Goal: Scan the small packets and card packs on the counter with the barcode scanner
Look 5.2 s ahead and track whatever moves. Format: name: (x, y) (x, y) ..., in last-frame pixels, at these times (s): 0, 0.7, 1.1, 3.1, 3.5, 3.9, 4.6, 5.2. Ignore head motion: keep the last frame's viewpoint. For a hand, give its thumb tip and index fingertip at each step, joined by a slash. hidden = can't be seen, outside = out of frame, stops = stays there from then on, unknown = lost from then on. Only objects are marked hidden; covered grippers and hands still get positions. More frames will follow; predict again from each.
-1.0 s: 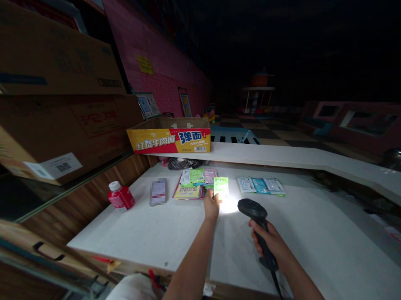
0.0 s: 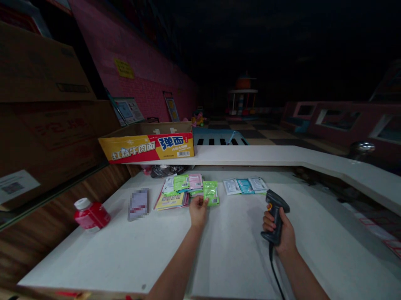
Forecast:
black handheld barcode scanner: (275, 215) (274, 212) (273, 212) (270, 220) (252, 228) (242, 236) (265, 219) (269, 216)
green sachet: (211, 193) (243, 181) (243, 183) (244, 186) stops
green sachet: (181, 182) (181, 182) (181, 182) (204, 198) (202, 198) (203, 197) (204, 197) (219, 191)
left hand: (210, 197)/(206, 202) (242, 183)/(241, 184) (240, 185)/(242, 187) (202, 200)/(199, 201) (200, 200)/(199, 200) (200, 200)/(199, 199) (202, 199)/(200, 200) (216, 193)/(214, 195)
right hand: (278, 208)/(270, 209) (277, 203)/(269, 206) (276, 203)/(269, 206) (268, 211)/(260, 211) (248, 219)/(243, 224) (235, 227)/(234, 232) (263, 211)/(257, 214) (271, 207)/(264, 209)

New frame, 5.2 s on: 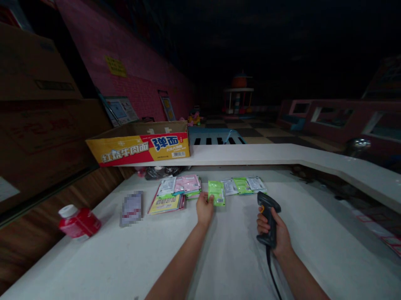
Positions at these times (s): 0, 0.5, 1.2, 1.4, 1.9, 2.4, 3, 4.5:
black handheld barcode scanner: (268, 217) (268, 217) (268, 218) (268, 219) (269, 218) (267, 220) (245, 237) (267, 218)
green sachet: (216, 193) (228, 184) stops
pink sachet: (191, 182) (191, 182) (191, 182) (191, 182) (191, 181) (201, 198) (202, 199) hidden
left hand: (213, 195)/(211, 197) (230, 189)/(227, 190) (216, 188)/(215, 181) (197, 182)/(192, 179) (192, 184)/(185, 182) (199, 201)/(194, 203) (199, 204)/(195, 205) unknown
right hand: (270, 209)/(263, 210) (269, 207)/(263, 210) (268, 209)/(263, 210) (268, 210)/(263, 210) (267, 210)/(262, 210) (266, 212)/(260, 213) (234, 230)/(236, 232) (268, 209)/(261, 210)

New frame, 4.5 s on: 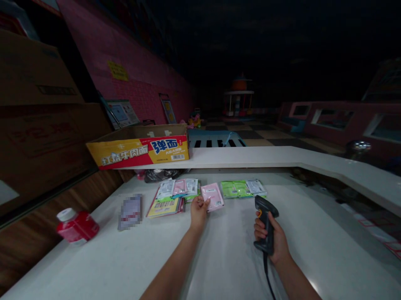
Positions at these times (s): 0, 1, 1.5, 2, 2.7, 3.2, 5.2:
white sachet: (165, 188) (165, 188) (165, 188) (165, 190) (170, 185) (204, 211) (206, 203)

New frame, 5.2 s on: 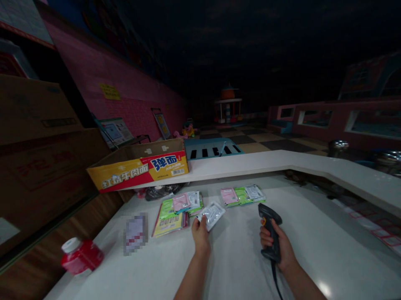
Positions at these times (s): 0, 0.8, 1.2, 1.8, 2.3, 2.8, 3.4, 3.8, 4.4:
black handheld barcode scanner: (271, 230) (269, 228) (270, 228) (270, 231) (270, 232) (270, 232) (250, 250) (249, 256) (265, 235)
white sachet: (211, 215) (233, 198) (242, 192) (242, 196) stops
pink sachet: (180, 203) (180, 203) (180, 203) (180, 203) (180, 203) (197, 204) (204, 218) stops
right hand: (270, 220)/(265, 223) (268, 217)/(265, 225) (268, 218)/(265, 224) (268, 223)/(266, 226) (268, 223)/(266, 226) (268, 223)/(263, 225) (239, 244)/(242, 248) (237, 252)/(244, 259) (261, 226)/(256, 230)

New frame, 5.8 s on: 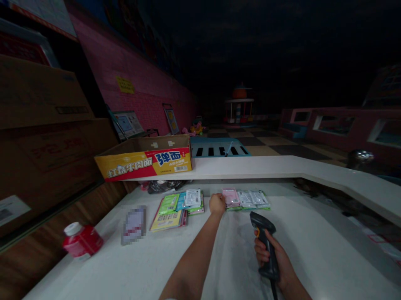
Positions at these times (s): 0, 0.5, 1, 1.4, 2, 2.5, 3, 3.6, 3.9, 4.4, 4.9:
black handheld barcode scanner: (266, 242) (266, 243) (266, 243) (265, 243) (264, 250) (250, 265) (249, 267) (266, 249) (267, 247) stops
white sachet: (193, 197) (193, 197) (195, 197) (194, 193) (208, 221) (211, 223) (211, 224) (210, 223) (215, 210) (243, 194) (245, 196)
left hand: (223, 196)/(224, 196) (195, 198)/(188, 194) (195, 199)/(187, 193) (195, 198)/(190, 193) (209, 221)/(207, 209) (210, 222)/(209, 211) (209, 222)/(209, 212) (207, 218)/(206, 220) (214, 214)/(211, 211) (243, 195)/(238, 194) (244, 206)/(241, 201)
right hand: (264, 230)/(257, 234) (264, 232)/(258, 235) (264, 232)/(257, 234) (264, 231)/(257, 233) (258, 240)/(251, 242) (241, 272)/(243, 264) (239, 275)/(244, 271) (264, 239)/(258, 244) (266, 235)/(259, 239) (268, 232)/(266, 246) (268, 231)/(263, 239)

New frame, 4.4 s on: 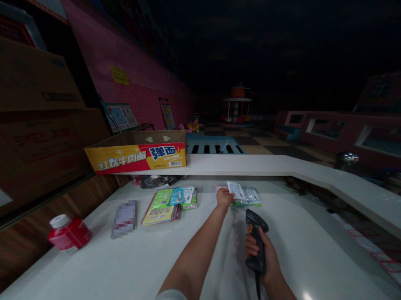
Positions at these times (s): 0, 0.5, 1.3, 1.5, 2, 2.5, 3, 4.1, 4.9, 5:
black handheld barcode scanner: (256, 238) (256, 238) (257, 241) (257, 241) (257, 243) (256, 243) (248, 248) (254, 251) (271, 240) (272, 239)
green sachet: (162, 197) (162, 197) (162, 197) (162, 197) (161, 199) (188, 198) (196, 209) (198, 209) (237, 192) (240, 192)
left hand: (236, 192)/(231, 191) (237, 203)/(234, 198) (195, 197)/(195, 191) (170, 199)/(165, 195) (163, 204)/(153, 204) (187, 206)/(182, 209) (195, 216)/(190, 219) (197, 217)/(192, 219) (236, 196)/(231, 195) (239, 195)/(236, 193)
right hand: (258, 227)/(255, 241) (258, 226)/(252, 234) (256, 232)/(252, 233) (256, 233)/(253, 235) (256, 233)/(252, 235) (255, 234)/(252, 236) (242, 238)/(239, 240) (250, 241)/(244, 244) (274, 231)/(264, 232) (274, 231)/(265, 231)

